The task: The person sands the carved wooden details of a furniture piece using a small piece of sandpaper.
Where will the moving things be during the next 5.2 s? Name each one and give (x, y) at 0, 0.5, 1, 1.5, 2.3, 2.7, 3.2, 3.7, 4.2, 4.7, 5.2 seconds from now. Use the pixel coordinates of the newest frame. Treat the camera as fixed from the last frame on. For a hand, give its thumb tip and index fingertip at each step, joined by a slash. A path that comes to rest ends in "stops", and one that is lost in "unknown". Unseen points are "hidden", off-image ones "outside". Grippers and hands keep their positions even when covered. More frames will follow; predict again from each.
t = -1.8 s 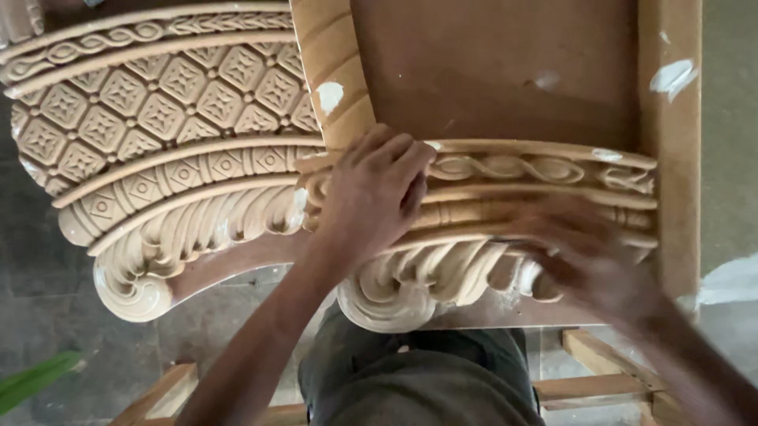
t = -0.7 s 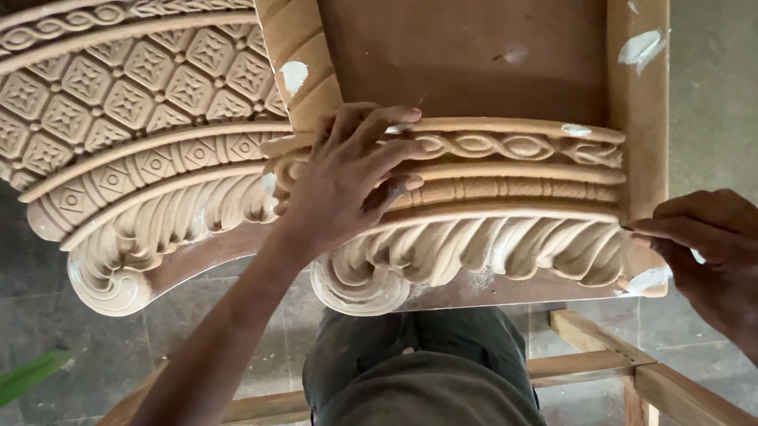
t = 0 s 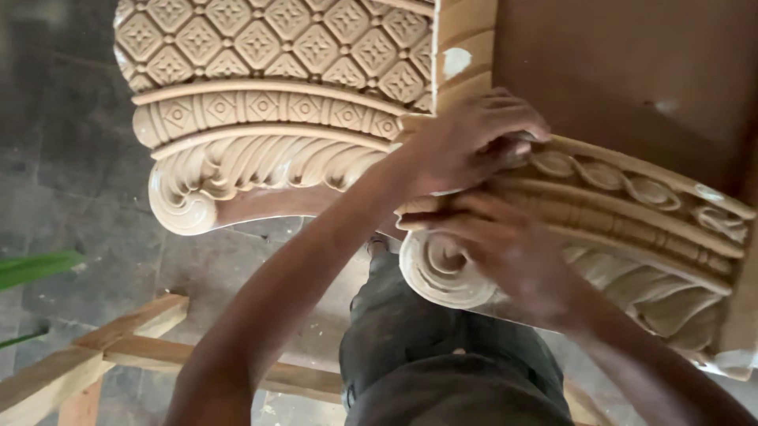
small folded gray sandpaper: hidden hidden hidden (420, 241) (582, 253) (667, 259) (697, 267) (697, 287) (436, 227) hidden hidden
left hand: (525, 154)/(542, 138) (512, 131)/(525, 129) (520, 131)/(524, 125) (515, 136)/(522, 132) (510, 138)/(523, 131) (514, 135)/(528, 127) (518, 127)/(533, 123) (511, 141)/(527, 131) (499, 139)/(515, 131) (496, 132)/(511, 128) (496, 128)/(512, 119)
right hand: (455, 247)/(441, 227) (425, 249)/(402, 239) (464, 252)/(455, 229) (443, 268)/(425, 245) (433, 266)/(411, 247) (660, 289)/(645, 274) (695, 289)/(665, 272) (696, 298)/(679, 289) (444, 258)/(433, 239) (393, 251)/(363, 230) (399, 268)/(372, 237)

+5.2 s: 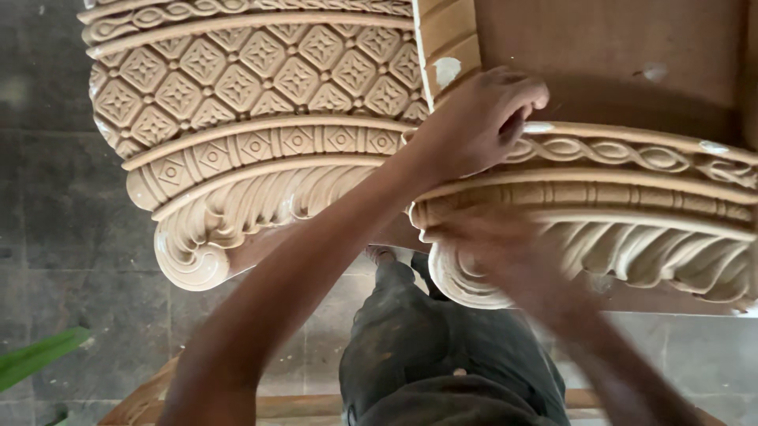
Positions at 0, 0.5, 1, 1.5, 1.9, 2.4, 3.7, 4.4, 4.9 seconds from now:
small folded gray sandpaper: hidden hidden (556, 217) (702, 209) (639, 205) hidden hidden hidden hidden
left hand: (520, 114)/(537, 103) (527, 123)/(543, 108) (517, 123)/(548, 94) (518, 116)/(526, 110) (609, 198)/(673, 166) (614, 255)/(679, 215) (639, 264)/(685, 254) (697, 337)/(745, 324) (687, 312)/(704, 285)
right hand: (450, 266)/(417, 240) (579, 241)/(566, 210) (551, 222)/(524, 213) (686, 211)/(689, 194) (671, 224)/(677, 202) outside outside/(757, 145) outside/(753, 149) outside/(755, 155)

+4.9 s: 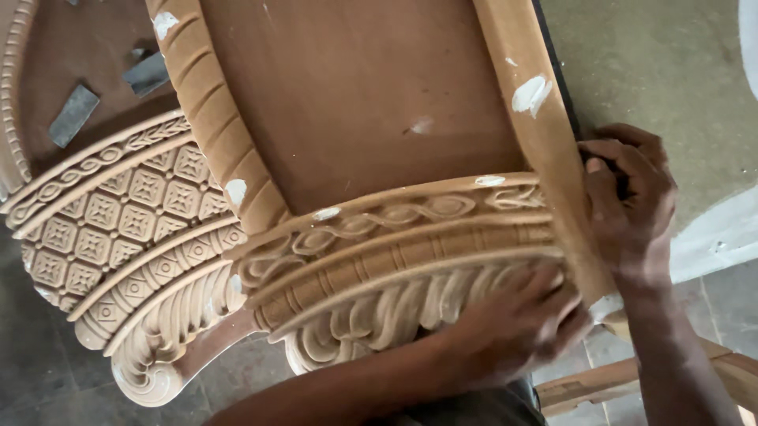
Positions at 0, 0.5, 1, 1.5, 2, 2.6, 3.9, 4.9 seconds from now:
left hand: (574, 331)/(580, 301) (586, 346)/(596, 326) (587, 337)/(600, 315) (538, 289)/(550, 248) (592, 291)/(591, 242) (586, 225)/(579, 223) (511, 261)/(536, 232) (538, 282)/(562, 246)
right hand: (603, 168)/(591, 150) (605, 173)/(597, 152) (606, 170)/(600, 148) (612, 177)/(601, 158) (614, 172)/(603, 157) (613, 171)/(603, 154) (559, 151)/(562, 139) (548, 91)/(549, 97)

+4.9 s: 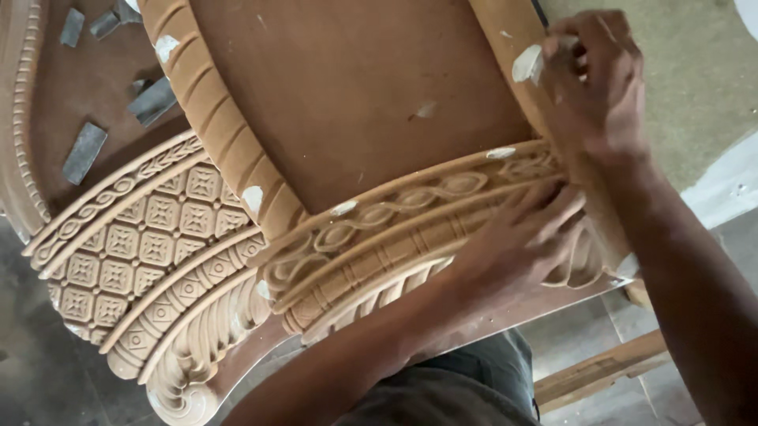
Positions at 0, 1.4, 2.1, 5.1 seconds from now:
left hand: (562, 250)/(582, 210) (519, 265)/(554, 221) (480, 279)/(509, 231) (349, 263)/(356, 243)
right hand: (551, 56)/(553, 62) (538, 58)/(550, 63) (574, 45)/(574, 43) (554, 55)/(569, 22)

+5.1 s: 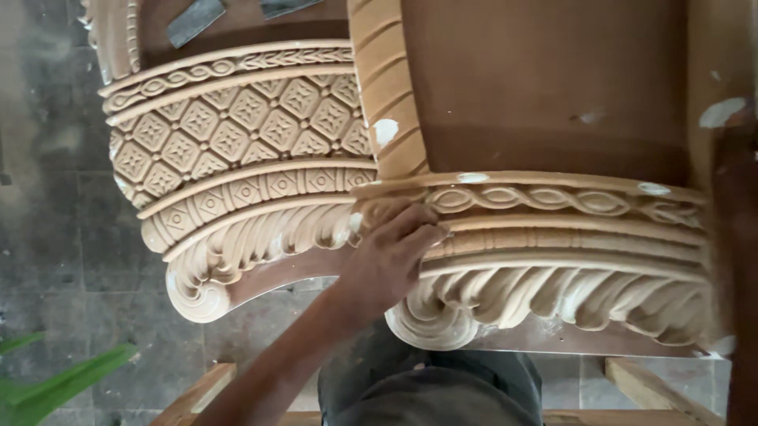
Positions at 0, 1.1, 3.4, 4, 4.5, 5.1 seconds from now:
small folded gray sandpaper: hidden hidden hidden hidden (597, 219) (596, 245)
left hand: (421, 247)/(441, 230) (589, 256)/(617, 239) (450, 263)/(461, 248) (625, 271)/(656, 255) (587, 224)/(594, 201) (486, 227)/(492, 200)
right hand: (709, 120)/(739, 93) (732, 114)/(752, 91) unknown

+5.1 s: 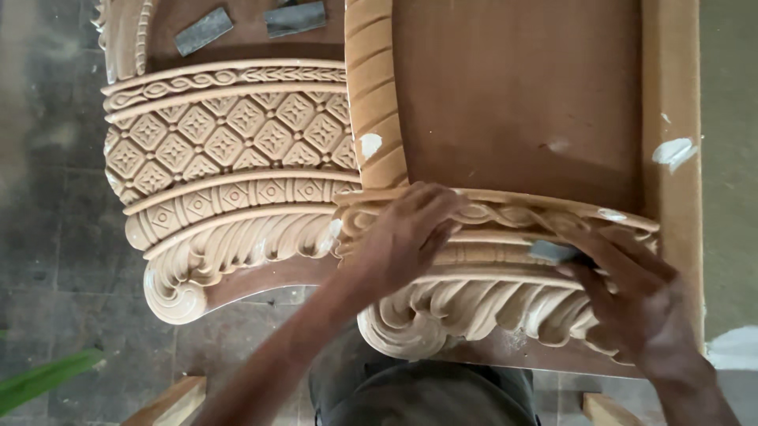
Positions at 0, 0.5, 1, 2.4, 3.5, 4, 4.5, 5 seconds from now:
small folded gray sandpaper: (552, 252) (430, 263) (574, 268) (515, 260) (450, 258) (408, 260) (386, 261) hidden
left hand: (456, 225)/(464, 200) (429, 205)/(438, 185) (408, 205)/(418, 189) (412, 194)/(415, 182) (403, 190)/(405, 184) (399, 188)/(400, 180) (405, 186)/(404, 179) (414, 179)/(419, 175)
right hand: (565, 269)/(565, 234) (463, 285)/(440, 260) (584, 290)/(577, 257) (526, 278)/(510, 262) (458, 263)/(441, 253) (421, 269)/(393, 254) (398, 281)/(366, 257) (384, 287)/(354, 260)

